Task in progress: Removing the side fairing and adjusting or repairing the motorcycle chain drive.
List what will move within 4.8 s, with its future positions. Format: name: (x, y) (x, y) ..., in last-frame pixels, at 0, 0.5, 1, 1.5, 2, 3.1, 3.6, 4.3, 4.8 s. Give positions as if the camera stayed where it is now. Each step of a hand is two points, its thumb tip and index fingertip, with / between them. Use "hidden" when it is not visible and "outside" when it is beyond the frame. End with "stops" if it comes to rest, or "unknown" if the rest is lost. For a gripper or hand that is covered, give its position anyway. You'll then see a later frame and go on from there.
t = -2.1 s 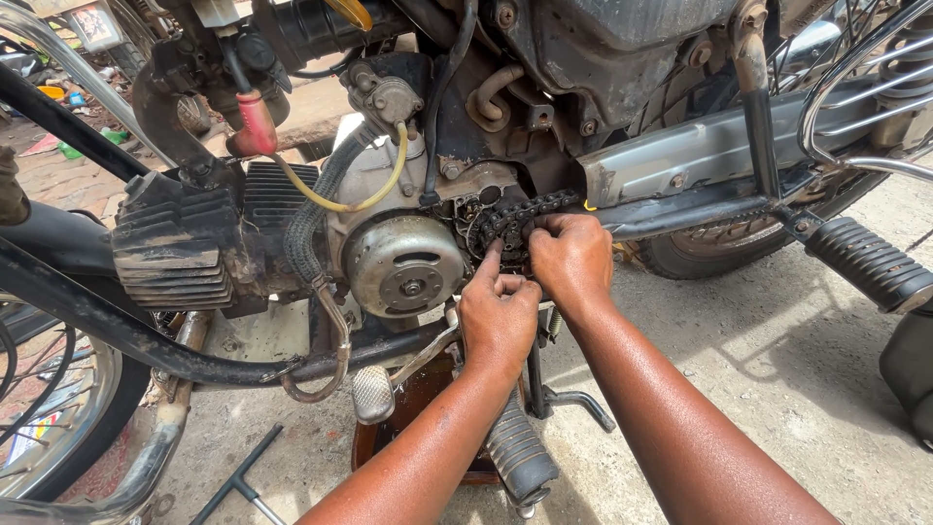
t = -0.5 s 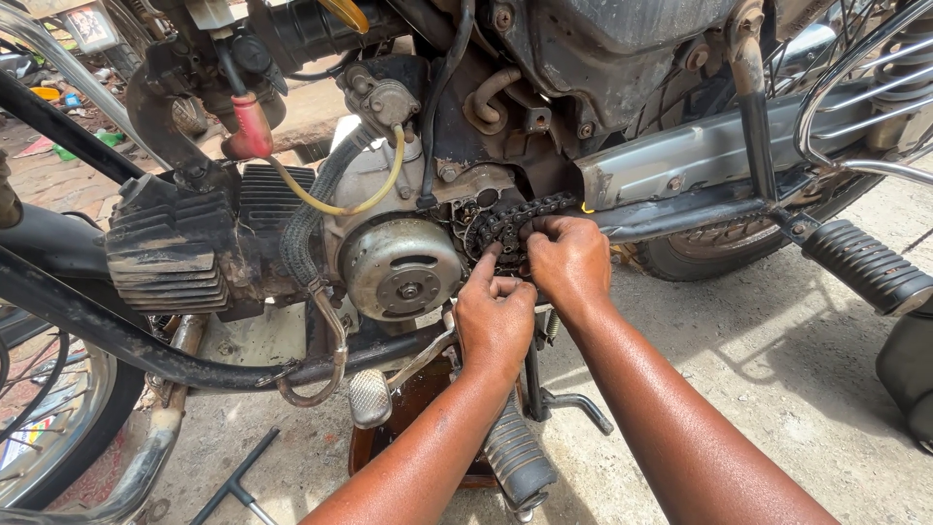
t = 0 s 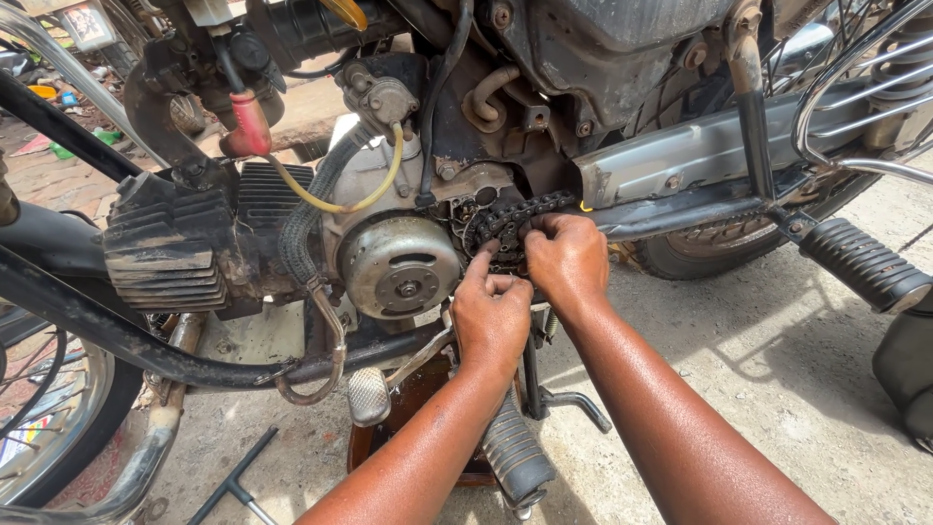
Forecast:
right hand: (529, 232)/(530, 226) (528, 230)/(531, 226) (526, 231)/(527, 226) (527, 229)/(530, 224) (528, 229)/(529, 224) (529, 228)/(528, 225) (531, 230)/(532, 225) (525, 254)/(522, 235) (519, 249)/(527, 233)

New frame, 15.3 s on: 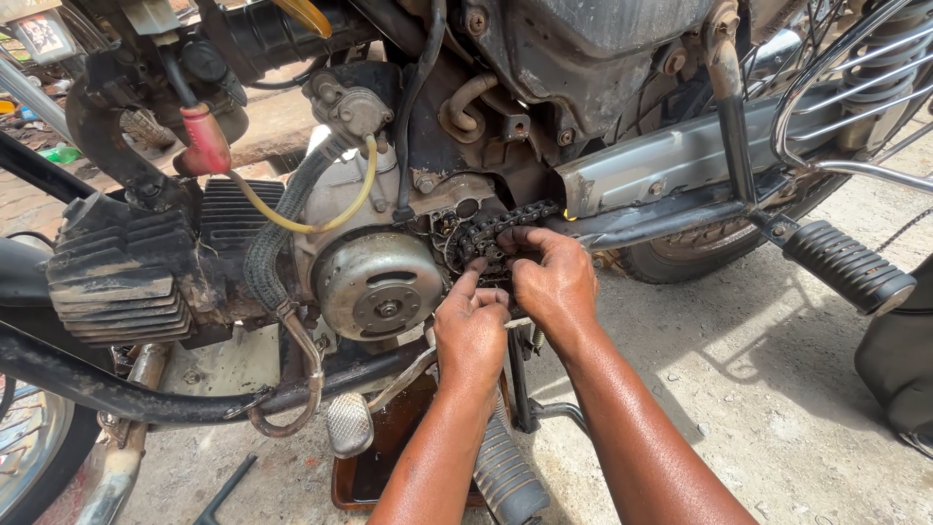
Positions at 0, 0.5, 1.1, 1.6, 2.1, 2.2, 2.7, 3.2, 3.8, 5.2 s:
left hand: (501, 311)/(479, 261) (500, 313)/(478, 262) (529, 313)/(485, 255) stops

